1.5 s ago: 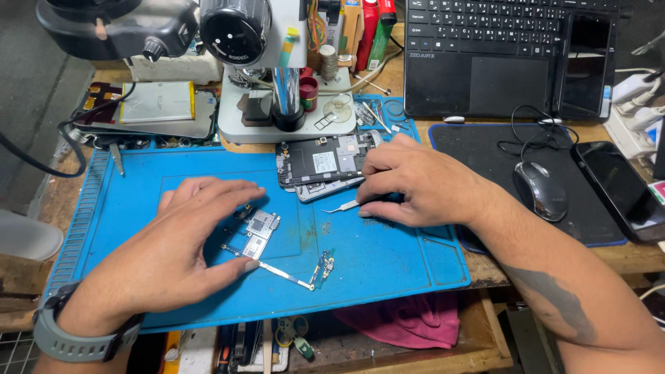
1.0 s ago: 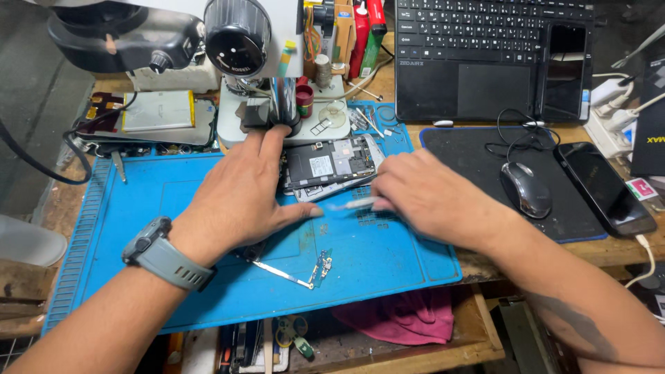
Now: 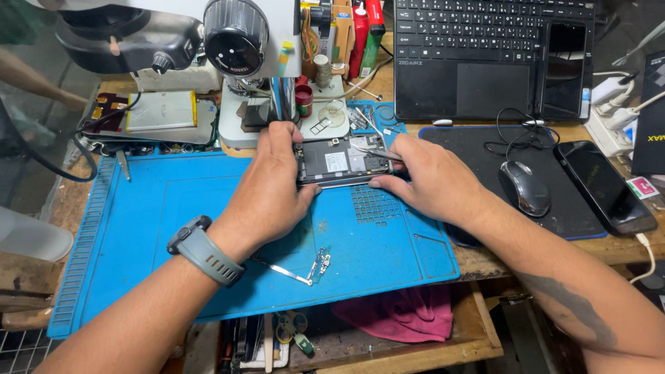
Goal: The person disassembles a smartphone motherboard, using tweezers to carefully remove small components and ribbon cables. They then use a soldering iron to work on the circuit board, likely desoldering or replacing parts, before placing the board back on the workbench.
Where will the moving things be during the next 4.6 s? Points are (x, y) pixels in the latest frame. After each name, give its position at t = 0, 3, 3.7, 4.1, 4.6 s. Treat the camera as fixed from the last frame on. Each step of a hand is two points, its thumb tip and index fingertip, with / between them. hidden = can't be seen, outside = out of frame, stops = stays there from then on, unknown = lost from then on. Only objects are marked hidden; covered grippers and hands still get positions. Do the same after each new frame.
metal tweezers: (382, 154) (474, 200) stops
left hand: (316, 185)/(296, 134) (255, 93)/(236, 65) (258, 91)/(237, 56) (239, 85)/(228, 67) (238, 95)/(226, 73)

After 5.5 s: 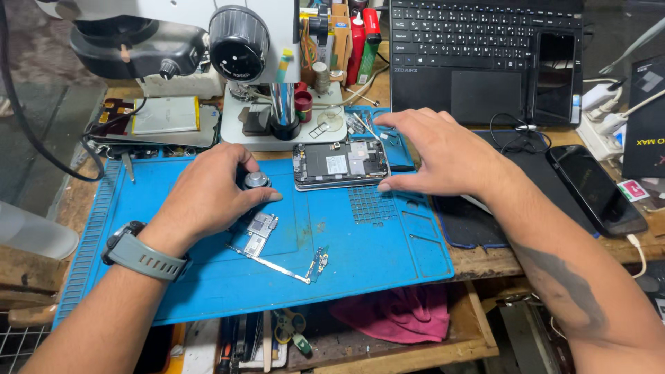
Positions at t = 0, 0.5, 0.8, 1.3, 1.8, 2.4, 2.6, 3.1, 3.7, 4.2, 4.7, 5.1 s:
opened smartphone chassis: (340, 164) (340, 164) (339, 165) (338, 164) (338, 161) (338, 163) (335, 162) (338, 163) (339, 165) (336, 168) (337, 171) (364, 159)
left hand: (274, 197)/(247, 171) (292, 217)/(266, 166) (290, 286)/(267, 226) (290, 339)/(265, 313) (299, 346)/(298, 341) (298, 341)/(293, 329) (309, 353)/(291, 328) (307, 352)/(286, 320) (310, 353)/(288, 318) stops
right hand: (382, 190)/(375, 123) (365, 195)/(344, 131) (363, 194)/(347, 139) (360, 193)/(343, 129) (362, 189)/(344, 133) (362, 185)/(348, 139) (361, 184)/(347, 139) (361, 185)/(352, 143) (364, 193)/(349, 143) (361, 202)/(347, 145) (353, 200)/(344, 149) (383, 187)/(374, 137)

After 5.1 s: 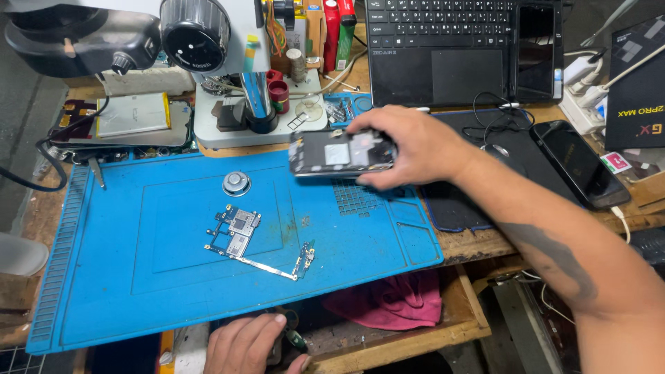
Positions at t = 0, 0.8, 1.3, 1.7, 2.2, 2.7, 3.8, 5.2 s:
opened smartphone chassis: (343, 154) (415, 134) (409, 136) (404, 141) stops
small round metal stand: (236, 183) (236, 183) (236, 183) (236, 183) (236, 183) (236, 183) (232, 183) (258, 179)
left hand: (303, 357)/(279, 320) (304, 358)/(281, 319) (266, 359)/(251, 309) (199, 237)/(178, 207) (75, 152)/(70, 140) (109, 51)/(112, 52) outside outside/(215, 366)
right hand: (366, 182)/(353, 131) (433, 161)/(434, 121) (430, 163)/(427, 126) (419, 195)/(420, 154) (382, 250)/(376, 213) (244, 183)/(231, 164) (240, 198)/(225, 176) (277, 203)/(256, 172)

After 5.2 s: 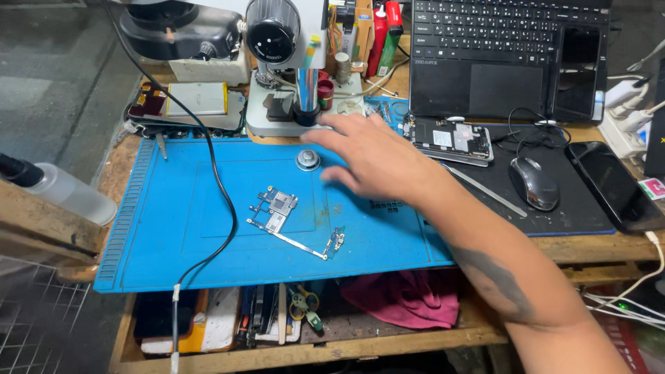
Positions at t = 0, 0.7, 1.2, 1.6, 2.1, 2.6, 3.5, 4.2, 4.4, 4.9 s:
metal tweezers: (484, 190) (484, 190) (484, 190) (484, 190) (484, 190) (484, 190) (484, 190) (479, 180) stops
phone motherboard with long narrow arm: (277, 213) (344, 220) (379, 211) (378, 211) (379, 209) (367, 212) (270, 172) (271, 188) (270, 188) (262, 191)
blue-handled soldering iron: hidden (298, 241) (316, 225) stops
left hand: (255, 334)/(254, 324) (292, 322)/(312, 308) (308, 304)/(328, 287) (308, 309)/(329, 279) (295, 313)/(326, 271) (336, 279)/(326, 207) (255, 184)/(275, 169) (243, 156)/(279, 194) (242, 156)/(277, 195) (236, 165)/(270, 195)
right hand: (323, 184)/(307, 152) (394, 258)/(401, 245) (431, 251)/(436, 236) (429, 252)/(430, 236) (425, 249)/(427, 234) (424, 249)/(431, 232) (476, 211)/(490, 180) (484, 197)/(490, 182) (483, 194)/(487, 180) (483, 191)/(486, 175)

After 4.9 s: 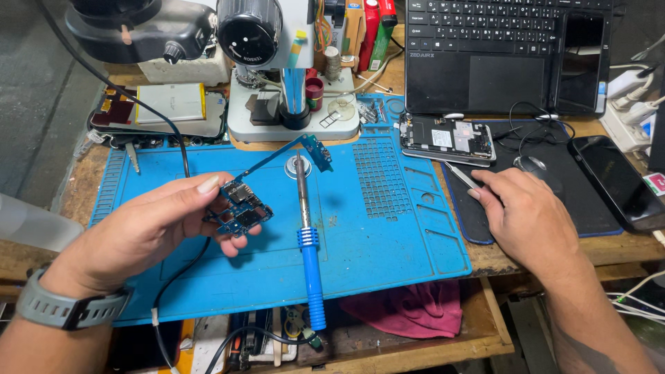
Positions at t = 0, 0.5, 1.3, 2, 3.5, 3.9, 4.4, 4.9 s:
metal tweezers: (468, 181) (466, 181) (396, 189) (362, 209) (356, 294) (347, 311) (350, 315) (395, 336)
phone motherboard with long narrow arm: (242, 205) (243, 204) (274, 216) (296, 160) (266, 140) (264, 139) (268, 150) (281, 167)
blue-handled soldering iron: (308, 239) (308, 239) (308, 239) (308, 239) (303, 237) (303, 244) (308, 249) (367, 241)
left hand: (210, 180)/(251, 209) (230, 224)/(243, 176) (247, 251)/(274, 168) (268, 154)/(275, 133) (240, 133)/(245, 121) (235, 130)/(242, 117) (238, 139)/(246, 123) (269, 154)/(289, 147)
right hand: (474, 192)/(476, 175) (475, 192)/(474, 177) (388, 217)/(369, 204) (335, 228)/(327, 224) (350, 314)/(305, 292) (336, 315)/(303, 299) (337, 319)/(306, 303) (387, 302)/(367, 310)

